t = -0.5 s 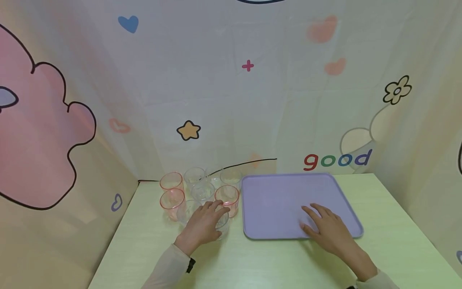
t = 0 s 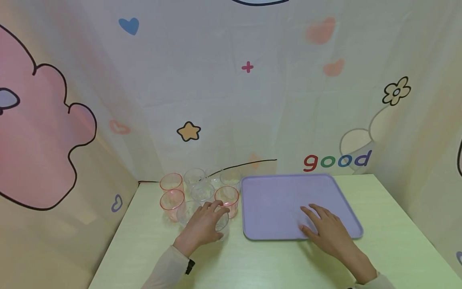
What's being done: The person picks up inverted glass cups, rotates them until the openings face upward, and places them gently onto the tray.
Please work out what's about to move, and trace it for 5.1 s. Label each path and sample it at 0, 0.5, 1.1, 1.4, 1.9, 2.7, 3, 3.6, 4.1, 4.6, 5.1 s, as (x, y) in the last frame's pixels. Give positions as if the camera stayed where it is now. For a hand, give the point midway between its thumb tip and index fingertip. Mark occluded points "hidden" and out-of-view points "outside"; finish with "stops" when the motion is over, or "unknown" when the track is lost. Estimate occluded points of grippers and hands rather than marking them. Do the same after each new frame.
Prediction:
clear glass cup: (220, 222) (219, 219) (222, 214) (223, 211) (230, 203) (246, 204) (248, 205) (252, 207) (253, 206) (256, 200) (265, 193)
left hand: (228, 216) (227, 214) (227, 208) (227, 205) (230, 199) (239, 198) (242, 198) (246, 198) (247, 197) (241, 196) (241, 198)
right hand: (298, 212) (293, 207) (286, 199) (284, 196) (276, 194) (264, 195) (264, 195) (264, 200) (265, 199) (270, 192) (276, 186)

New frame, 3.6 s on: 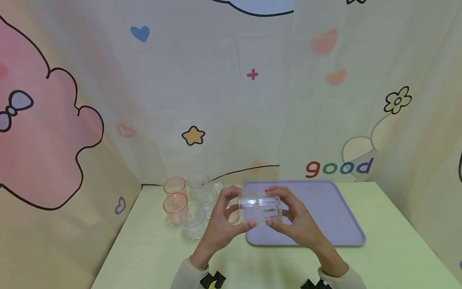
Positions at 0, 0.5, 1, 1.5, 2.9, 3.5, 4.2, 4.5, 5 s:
clear glass cup: (259, 208) (260, 207) (263, 201) (272, 195) (274, 191) (272, 188) (270, 186) (268, 184) (261, 184)
left hand: (250, 202) (251, 200) (245, 199) (245, 202) (249, 215) (247, 218) stops
right hand: (267, 203) (268, 203) (274, 196) (280, 190) (276, 186) (272, 183) (268, 181) (267, 179) (261, 178)

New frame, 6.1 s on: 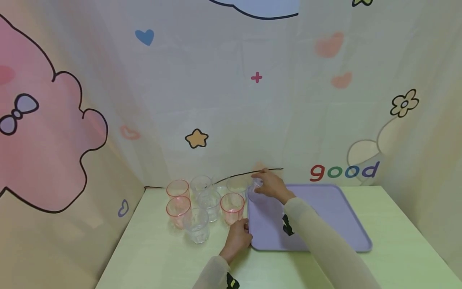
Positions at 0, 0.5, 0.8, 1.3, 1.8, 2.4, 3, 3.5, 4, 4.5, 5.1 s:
right hand: (254, 181) (254, 177) (254, 176) (257, 175) (268, 177) (284, 183) (305, 192) (325, 199) (341, 205) (348, 209) (353, 212)

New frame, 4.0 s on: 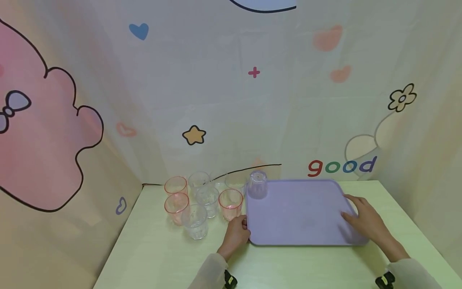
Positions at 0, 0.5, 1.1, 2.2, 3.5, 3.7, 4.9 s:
left hand: (248, 221) (248, 220) (248, 219) (251, 220) (252, 213) (250, 209) (243, 200)
right hand: (338, 200) (346, 204) (350, 207) (352, 209) stops

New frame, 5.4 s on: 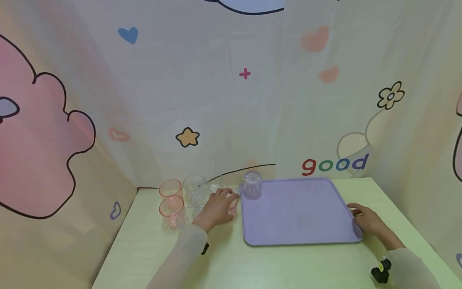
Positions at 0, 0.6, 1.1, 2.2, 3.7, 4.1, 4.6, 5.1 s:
pink glass cup: (230, 205) (230, 205) (232, 207) (232, 203) (242, 202) (243, 203) (249, 204) (254, 207)
right hand: (346, 208) (346, 207) (346, 207) (346, 207) (316, 191) (300, 187) (281, 193) (268, 200)

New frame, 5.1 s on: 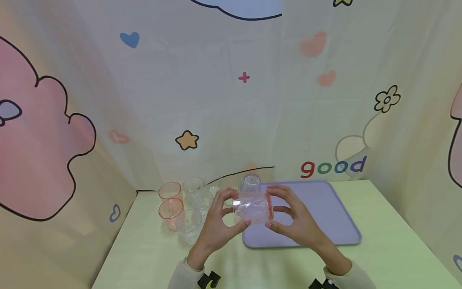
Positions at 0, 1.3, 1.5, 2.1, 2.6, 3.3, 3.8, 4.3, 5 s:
pink glass cup: (253, 208) (259, 208) (262, 207) (270, 199) (272, 197) (267, 198) (261, 200) (259, 200) (256, 203)
left hand: (246, 203) (244, 202) (241, 203) (240, 208) (238, 211) (242, 214) stops
right hand: (267, 202) (266, 204) (269, 202) (274, 193) (272, 191) (266, 190) (260, 192) (259, 193) (255, 194)

